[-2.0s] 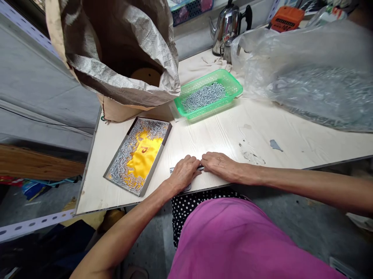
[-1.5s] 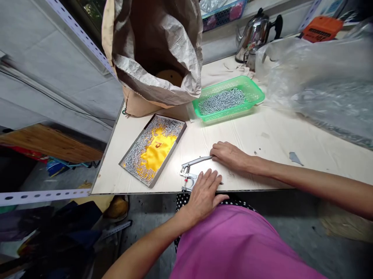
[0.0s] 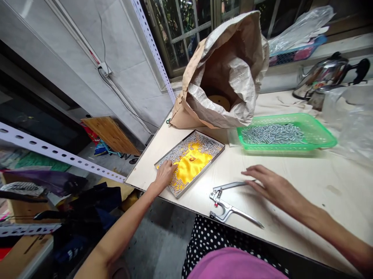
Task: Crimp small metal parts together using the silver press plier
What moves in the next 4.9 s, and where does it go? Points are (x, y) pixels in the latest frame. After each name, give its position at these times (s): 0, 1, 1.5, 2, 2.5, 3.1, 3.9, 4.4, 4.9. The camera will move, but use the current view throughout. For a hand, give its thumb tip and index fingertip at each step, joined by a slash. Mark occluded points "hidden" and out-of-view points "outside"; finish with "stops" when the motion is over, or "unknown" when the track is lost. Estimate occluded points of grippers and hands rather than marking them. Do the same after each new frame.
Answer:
silver press plier: (227, 203) (229, 200) (229, 199) (229, 199) (230, 199) (227, 199) (236, 202) (236, 202) (223, 197)
left hand: (175, 169)/(177, 170) (221, 204)/(218, 206) (225, 207)/(217, 208) (222, 207)/(213, 210) (220, 208)/(213, 212) (222, 209)/(214, 211) (248, 214)/(248, 198) (250, 210)/(244, 203) (262, 248)/(261, 223)
right hand: (249, 179)/(242, 174) (250, 217)/(242, 211) (252, 218)/(244, 212) (256, 218)/(244, 210) (252, 219)/(247, 203) (249, 213)/(249, 190) (249, 211)/(250, 202) (247, 207)/(249, 205) (250, 184)/(250, 185)

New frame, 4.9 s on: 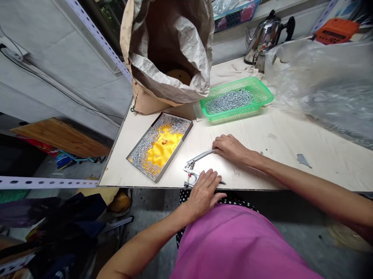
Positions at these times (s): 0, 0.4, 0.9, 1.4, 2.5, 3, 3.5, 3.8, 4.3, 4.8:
silver press plier: (196, 169) (198, 169) (198, 172) (198, 171) (198, 171) (198, 170) (198, 169) (198, 170) (199, 171) (208, 171)
left hand: (226, 197)/(225, 179) (226, 202)/(221, 185) (156, 157)/(159, 157) (162, 156)/(162, 157) (193, 178)/(184, 184) (191, 178)/(184, 183) (193, 180)/(185, 184) (195, 179)/(186, 183) (193, 179)/(185, 184) (211, 179)/(215, 161)
right hand: (214, 151)/(215, 152) (186, 182)/(190, 182) (211, 102)/(209, 103) (215, 180)/(212, 172) (221, 179)/(210, 176) (221, 178)/(211, 175) (218, 180)/(210, 172) (215, 179)/(209, 150) (217, 177)/(208, 158) (217, 179)/(214, 157)

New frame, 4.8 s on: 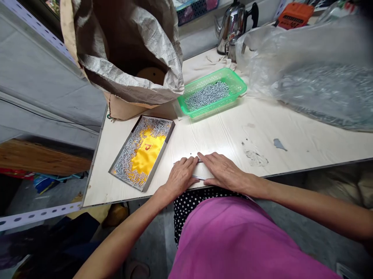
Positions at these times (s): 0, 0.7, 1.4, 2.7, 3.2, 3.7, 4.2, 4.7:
silver press plier: (194, 171) (195, 167) (183, 173) stops
small metal pin: hidden hidden hidden hidden (164, 172) (173, 174) (175, 180) (178, 180)
left hand: (198, 178)/(200, 160) (201, 174)/(198, 161) (220, 197)/(211, 175) (126, 163)/(128, 166) (162, 166)/(163, 170) (172, 176)/(174, 175) (173, 179)/(173, 182) (179, 180)/(176, 185)
right hand: (204, 178)/(198, 156) (204, 170)/(203, 160) (181, 177)/(180, 176) (201, 163)/(199, 165) (169, 175)/(169, 178) (173, 179)/(174, 185) (191, 173)/(187, 168) (207, 168)/(201, 163)

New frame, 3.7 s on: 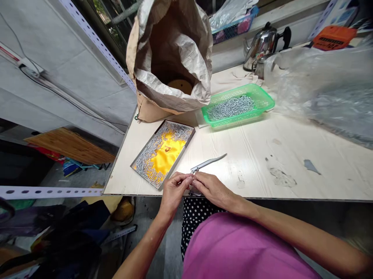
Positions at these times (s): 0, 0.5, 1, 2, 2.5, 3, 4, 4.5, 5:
silver press plier: (200, 174) (200, 174) (200, 174) (203, 178) (203, 178) (210, 176) (200, 177) (202, 176) (199, 179)
small metal pin: (193, 177) (193, 183) (194, 184) (194, 186) hidden hidden hidden hidden hidden
left hand: (193, 178)/(194, 177) (191, 182)/(190, 185) (197, 184)/(192, 189) (199, 186)/(191, 192) (208, 187)/(206, 177) (219, 183)/(218, 173) (230, 203)/(226, 182) (232, 209)/(223, 189) (160, 164)/(162, 162)
right hand: (193, 181)/(193, 187) (211, 179)/(206, 173) (227, 176)/(221, 171) (220, 186)/(212, 161) (220, 183)/(213, 166) (223, 180)/(220, 175) (220, 163)/(220, 163) (191, 187)/(194, 187) (200, 114)/(200, 115)

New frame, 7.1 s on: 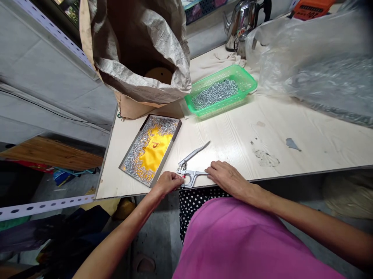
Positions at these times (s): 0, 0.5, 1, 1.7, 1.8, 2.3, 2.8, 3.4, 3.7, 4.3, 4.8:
silver press plier: (192, 169) (192, 169) (193, 169) (193, 170) (193, 170) (200, 168) (196, 166) (190, 169) (187, 172) (179, 178) (179, 178)
left hand: (187, 180)/(180, 186) (189, 180)/(179, 186) (190, 181)/(180, 185) (185, 178)/(180, 185) (185, 175)/(182, 178) (204, 177)/(203, 157) (205, 164)/(200, 164) (223, 189)/(217, 170) (226, 193)/(217, 173) (144, 170)/(148, 169) (136, 159)/(140, 161)
right hand: (210, 174)/(209, 177) (211, 173)/(210, 177) (208, 177)/(199, 151) (208, 174)/(206, 162) (208, 174)/(207, 163) (213, 178)/(209, 159) (209, 158)/(208, 162) (205, 149)/(205, 149) (189, 169)/(188, 168) (171, 152)/(169, 155) (193, 141)/(191, 139)

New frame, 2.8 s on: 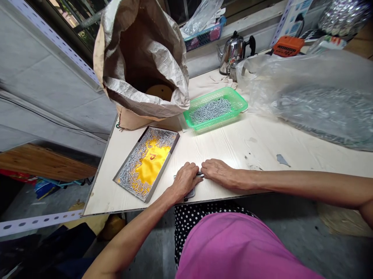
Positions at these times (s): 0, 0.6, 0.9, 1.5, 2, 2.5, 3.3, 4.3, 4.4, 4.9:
silver press plier: (194, 180) (187, 183) (184, 186) (177, 193) (177, 193) (185, 184) (188, 183) (189, 184) (190, 184) (193, 184)
small metal pin: hidden hidden hidden hidden hidden (174, 189) (181, 193) (181, 194) (182, 196) hidden
left hand: (202, 178)/(198, 178) (221, 205)/(214, 184) (224, 209)/(214, 188) (141, 184)/(145, 183) (132, 172)/(137, 174) (173, 191)/(174, 191) (183, 193)/(181, 198) (184, 194)/(181, 201) (184, 193)/(181, 200) (194, 193)/(194, 179)
right hand: (206, 172)/(205, 176) (202, 163)/(203, 163) (186, 183)/(186, 182) (169, 166)/(168, 168) (191, 156)/(189, 153) (203, 189)/(200, 191) (207, 187)/(205, 192) (202, 189)/(196, 168) (202, 189)/(198, 170) (203, 189)/(200, 177)

